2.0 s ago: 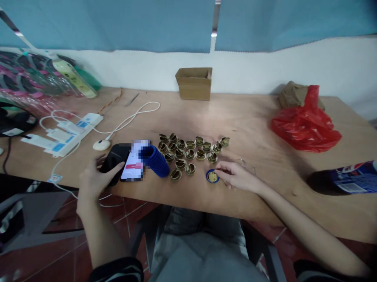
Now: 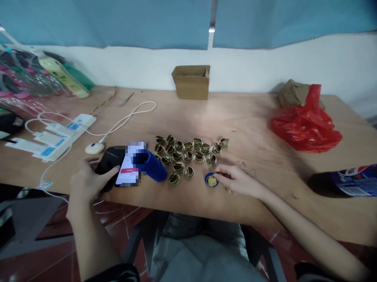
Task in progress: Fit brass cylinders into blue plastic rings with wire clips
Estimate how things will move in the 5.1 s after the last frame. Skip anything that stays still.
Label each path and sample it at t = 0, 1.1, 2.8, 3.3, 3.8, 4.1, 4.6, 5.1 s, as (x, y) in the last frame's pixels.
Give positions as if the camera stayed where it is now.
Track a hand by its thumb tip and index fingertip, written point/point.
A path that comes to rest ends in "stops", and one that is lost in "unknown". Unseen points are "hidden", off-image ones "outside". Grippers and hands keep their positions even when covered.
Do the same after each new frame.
right hand: (212, 176)/(217, 181) (212, 176)/(217, 181) (212, 176)/(217, 182) (213, 174)/(217, 181) (212, 174)/(215, 179) (214, 175)/(215, 179) (215, 173)/(213, 175) (215, 175)/(214, 174)

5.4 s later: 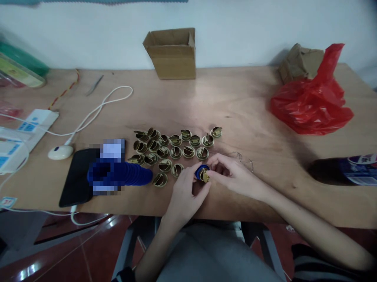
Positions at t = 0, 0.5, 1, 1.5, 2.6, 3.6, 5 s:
blue ring with brass insert: (203, 174) (202, 175) (202, 177) (202, 178) (202, 176) (202, 177) (198, 181)
left hand: (205, 181)/(202, 164) (205, 181)/(202, 165) (203, 182)/(202, 170) (202, 181)/(203, 173) (202, 181)/(202, 167) (204, 181)/(204, 168) (203, 184)/(198, 169)
right hand: (207, 172)/(207, 169) (206, 174)/(208, 171) (206, 179)/(209, 173) (206, 182)/(210, 176) (206, 177)/(209, 173) (205, 178)/(209, 174) (213, 161)/(220, 168)

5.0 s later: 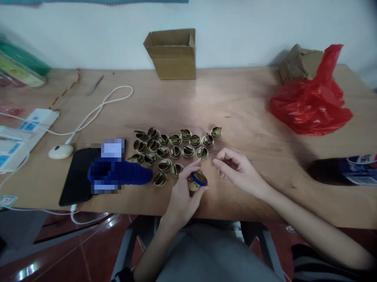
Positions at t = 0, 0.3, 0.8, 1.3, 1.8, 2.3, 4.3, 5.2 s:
blue ring with brass insert: (197, 181) (199, 180) (200, 175) (201, 183) (206, 184) (225, 147) (247, 133) (246, 133)
blue plastic ring: hidden hidden hidden hidden hidden hidden (145, 192) (177, 170)
left hand: (203, 184)/(198, 169) (202, 182)/(200, 166) (203, 182)/(197, 167) (205, 184)/(204, 170) (204, 186)/(205, 181) (205, 179)/(206, 170) (162, 191)/(142, 181) (178, 174)/(178, 165)
right hand: (212, 160)/(220, 167) (213, 158)/(221, 167) (225, 146)/(233, 153) (217, 160)/(222, 163) (203, 192)/(209, 186) (231, 148)/(230, 153) (252, 128)/(253, 131) (251, 130)/(252, 130)

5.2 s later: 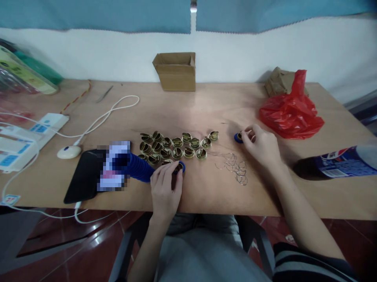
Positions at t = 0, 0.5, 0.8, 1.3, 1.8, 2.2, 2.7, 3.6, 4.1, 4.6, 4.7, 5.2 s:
blue plastic ring: (179, 168) (196, 172) (199, 172) (200, 173) (199, 169) (197, 170) (197, 170) (200, 172) stops
brass cylinder: (177, 168) (193, 173) (200, 171) (201, 172) (200, 172) (198, 173) (197, 173) (200, 175) (199, 174) (203, 180) stops
left hand: (180, 171)/(180, 163) (193, 178)/(195, 170) (200, 176)/(199, 164) (197, 178)/(198, 167) (197, 175)/(200, 173) (196, 175)/(198, 174) (196, 175)/(198, 175) (200, 179)/(196, 169) (196, 176)/(196, 167) (193, 175)/(196, 173) stops
right hand: (243, 134)/(244, 134) (239, 136)/(237, 138) (207, 169)/(208, 171) (201, 173)/(205, 177) (212, 171)/(202, 173) (207, 174)/(203, 170) (204, 170)/(200, 173) (206, 169)/(205, 175) (205, 177)/(202, 179) (207, 171)/(203, 174) stops

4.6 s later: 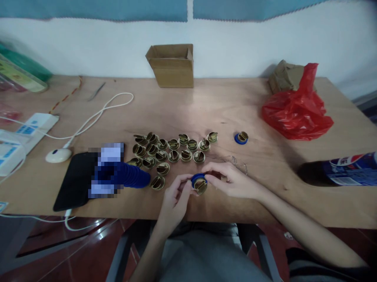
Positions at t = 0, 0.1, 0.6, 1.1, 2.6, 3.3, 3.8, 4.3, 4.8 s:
blue plastic ring: (199, 180) (198, 179) (198, 178) (197, 185) (197, 186) stops
wire clip: hidden hidden hidden (221, 173) (218, 173) (218, 171) (207, 175) (201, 180) (201, 183)
left hand: (190, 181)/(194, 178) (191, 181)/(194, 178) (191, 181)/(195, 178) (199, 188)/(196, 178) (199, 189)/(197, 179) (202, 192)/(195, 178) stops
right hand: (205, 177)/(200, 180) (204, 178)/(201, 181) (204, 179)/(201, 182) (222, 164)/(223, 163) (219, 173)/(222, 174) (217, 173)/(225, 177) (205, 177)/(208, 180) (199, 185)/(205, 188) (199, 185)/(204, 186)

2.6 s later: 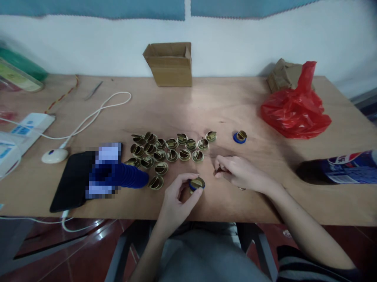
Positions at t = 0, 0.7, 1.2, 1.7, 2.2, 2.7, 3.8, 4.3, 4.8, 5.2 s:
brass cylinder: (197, 183) (197, 184) (195, 184) (197, 184) (198, 187) (197, 188) (188, 180) (195, 186) (194, 186) (199, 190)
wire clip: (217, 172) (216, 170) (205, 175) (200, 180) (199, 183) hidden hidden hidden hidden hidden
left hand: (198, 188)/(196, 178) (200, 191)/(194, 178) (200, 192)/(190, 176) (201, 193)/(192, 177) (200, 191)/(195, 178) (199, 192)/(197, 180) (194, 194)/(200, 185) (196, 191)/(193, 182) (197, 193)/(192, 177) (202, 195)/(197, 179)
right hand: (218, 172)/(220, 173) (216, 173)/(224, 176) (204, 176)/(207, 179) (198, 184)/(204, 187) (197, 185)/(203, 185) (198, 191)/(203, 191) (198, 196)/(196, 196) (199, 188)/(203, 186) (200, 190)/(201, 192) (200, 184)/(204, 183)

